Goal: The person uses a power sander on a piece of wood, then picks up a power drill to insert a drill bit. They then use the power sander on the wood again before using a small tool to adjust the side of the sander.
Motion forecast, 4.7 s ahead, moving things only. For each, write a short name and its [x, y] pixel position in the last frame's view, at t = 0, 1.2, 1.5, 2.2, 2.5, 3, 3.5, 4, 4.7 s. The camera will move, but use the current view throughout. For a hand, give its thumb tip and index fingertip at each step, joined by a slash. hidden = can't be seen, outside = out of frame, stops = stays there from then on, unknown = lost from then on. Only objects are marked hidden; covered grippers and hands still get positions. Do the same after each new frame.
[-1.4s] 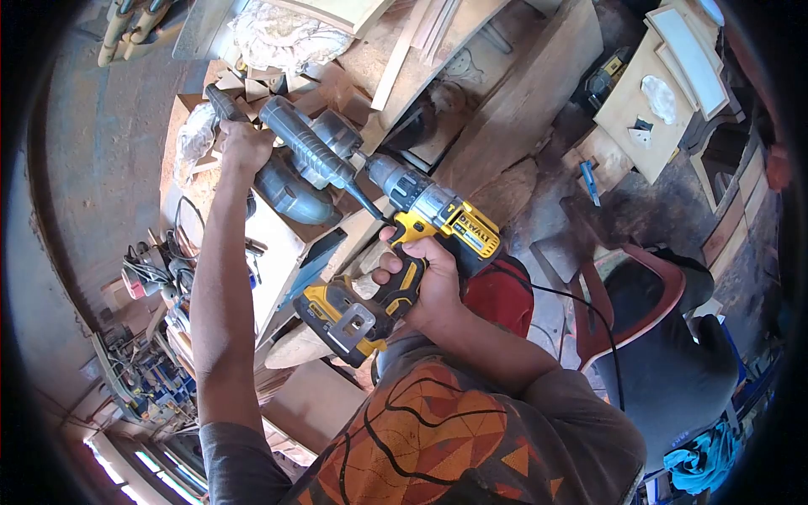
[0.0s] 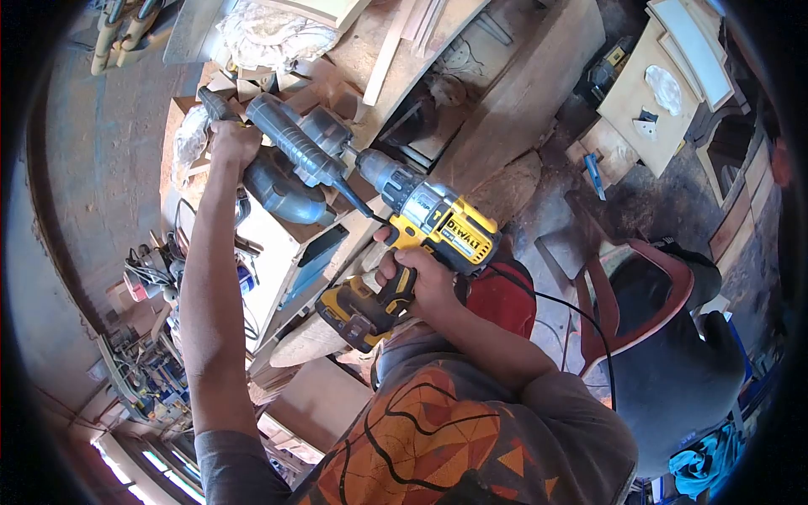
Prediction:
left hand: [256, 130]/[215, 131] [253, 131]/[219, 125] [254, 125]/[248, 121] [248, 123]/[246, 122] [250, 123]/[249, 122] [249, 126]/[249, 124] [250, 127]/[249, 128] [250, 140]/[234, 124] [254, 127]/[252, 129]
right hand: [398, 253]/[377, 235] [388, 254]/[370, 238] [401, 254]/[382, 237] [419, 243]/[416, 198] [417, 244]/[418, 190] [417, 240]/[415, 187] [425, 236]/[413, 178] [417, 236]/[414, 183] [426, 223]/[424, 175]

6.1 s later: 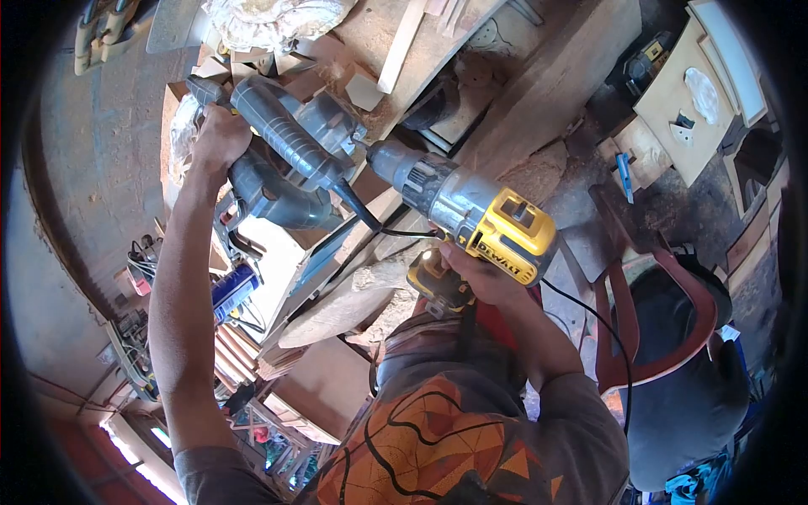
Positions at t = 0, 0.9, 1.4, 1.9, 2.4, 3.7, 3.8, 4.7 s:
yellow and black DeWalt cordless drill: [463, 218] [462, 220] [460, 217] [453, 229] [457, 223] [458, 232] [471, 235] [207, 314]
gray corded electric blower: [283, 150] [284, 151] [283, 153] [285, 148] [286, 148] [289, 145] [290, 147] [182, 294]
left hand: [246, 116]/[244, 107] [253, 122]/[226, 110] [248, 133]/[238, 115] [247, 125]/[241, 110] [242, 129]/[243, 127] [252, 108]/[252, 105] [255, 111]/[258, 104] [296, 346]/[273, 334]
right hand: [440, 250]/[437, 232] [430, 253]/[423, 236] [421, 252]/[418, 236] [421, 258]/[419, 245] [423, 256]/[418, 240] [427, 265]/[438, 242] [432, 271]/[438, 248] [237, 316]/[236, 303]

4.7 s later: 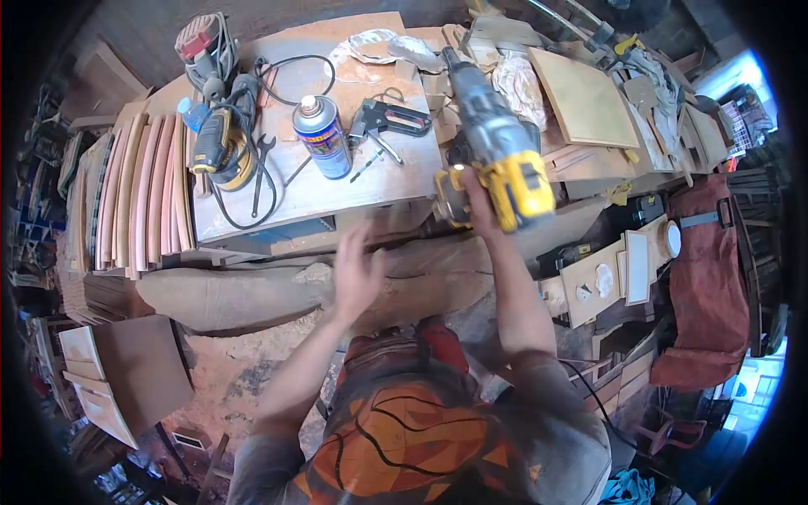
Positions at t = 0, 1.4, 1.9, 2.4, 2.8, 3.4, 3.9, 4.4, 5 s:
yellow and black DeWalt cordless drill: [495, 151] [405, 116] stops
gray corded electric blower: [528, 136] [530, 152] [524, 153] [519, 156] [523, 156] [511, 155] [599, 210] [511, 349] [346, 422]
left hand: [378, 250]/[369, 221] [509, 140]/[482, 111] [495, 147]/[480, 110] [495, 150]/[481, 112] [494, 149]/[479, 110] [488, 152]/[468, 118] [548, 207]/[515, 179] [459, 332]/[466, 321] [375, 402]/[354, 363]
right hand: [466, 173]/[469, 167] [524, 184]/[527, 170] [518, 184]/[524, 172] [504, 197]/[502, 183] [515, 202]/[513, 186] [508, 181]/[497, 179] [585, 230]/[595, 217] [516, 305]/[536, 273] [427, 364]/[430, 335]

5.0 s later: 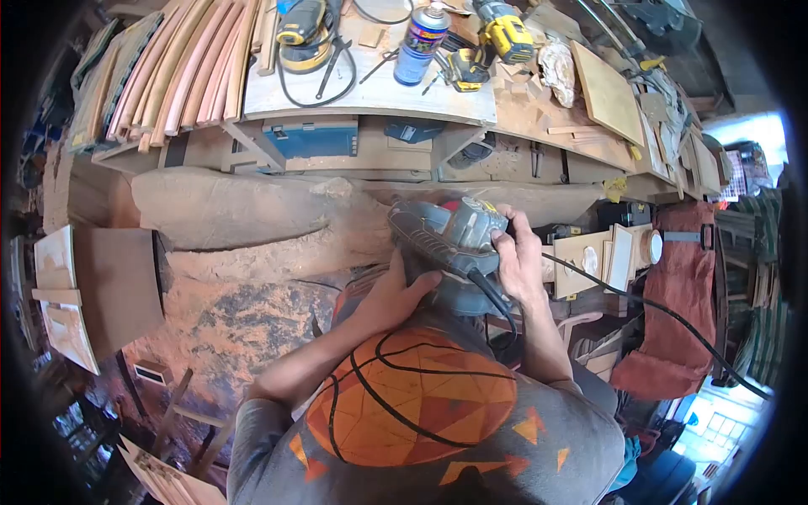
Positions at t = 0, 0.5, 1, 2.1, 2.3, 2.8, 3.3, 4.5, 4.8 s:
gray corded electric blower: [449, 252] [460, 263] [470, 257] [470, 257] [477, 259] [485, 259] [483, 256] [476, 255] [474, 256]
left hand: [436, 275]/[404, 245] [443, 282]/[427, 237] [449, 265]/[457, 214] [459, 268]/[465, 223] [463, 270]/[468, 224] [468, 273]/[474, 229] [465, 270]/[471, 226] [462, 270]/[466, 227] unknown
right hand: [497, 232]/[498, 210] [492, 242]/[494, 229] [494, 242]/[489, 228] [501, 253]/[489, 234] [508, 252]/[498, 228] [512, 254]/[501, 232] [515, 254]/[504, 226] [498, 261]/[486, 235] [497, 263]/[491, 233]

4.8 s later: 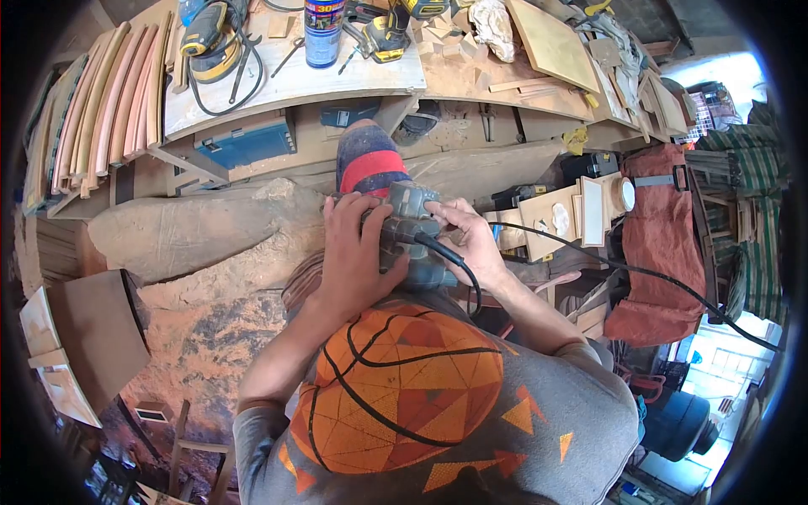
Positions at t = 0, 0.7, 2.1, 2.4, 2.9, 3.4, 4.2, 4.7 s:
right hand: [440, 240]/[427, 208] [464, 228]/[437, 210] [423, 206]/[436, 198] [436, 221]/[428, 206] [450, 225]/[430, 201] [433, 203]/[434, 189] [446, 192]/[442, 182] [427, 199]/[435, 188]

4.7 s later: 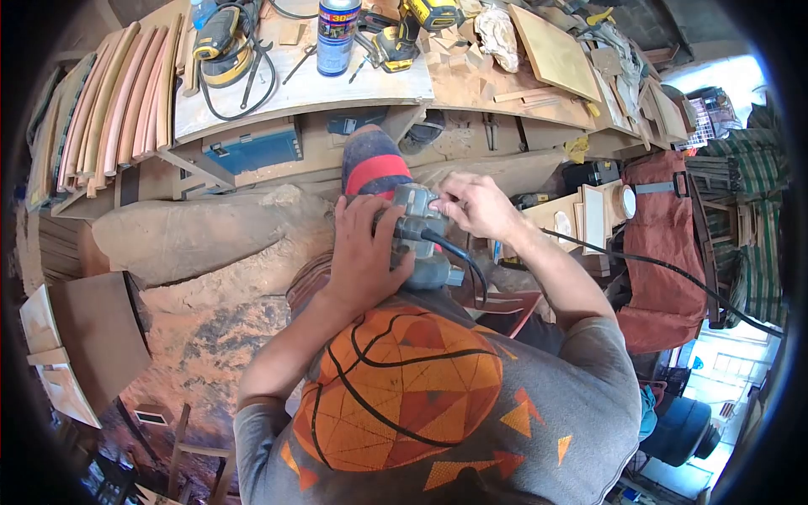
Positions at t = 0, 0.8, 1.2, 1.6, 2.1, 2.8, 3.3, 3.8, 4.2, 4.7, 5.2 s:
gray corded electric blower: [415, 235] [416, 233] [413, 243] [395, 252] [400, 234] [397, 247] [406, 220] [421, 228] [417, 237] stops
left hand: [405, 253]/[401, 208] [402, 251]/[397, 204] [402, 259]/[393, 213] [394, 256]/[382, 212] [416, 232]/[404, 190] [395, 240]/[380, 196] [401, 247]/[399, 207] [409, 248]/[410, 208] [407, 254]/[405, 214] stops
right hand: [437, 206]/[445, 196] [452, 227]/[436, 211] [459, 216]/[440, 207] [423, 201]/[437, 203] [440, 173]/[445, 181] [424, 193]/[431, 196] [435, 241]/[429, 200] [445, 245]/[435, 208] [446, 219]/[440, 206] [450, 215]/[439, 208] [449, 212]/[439, 199]

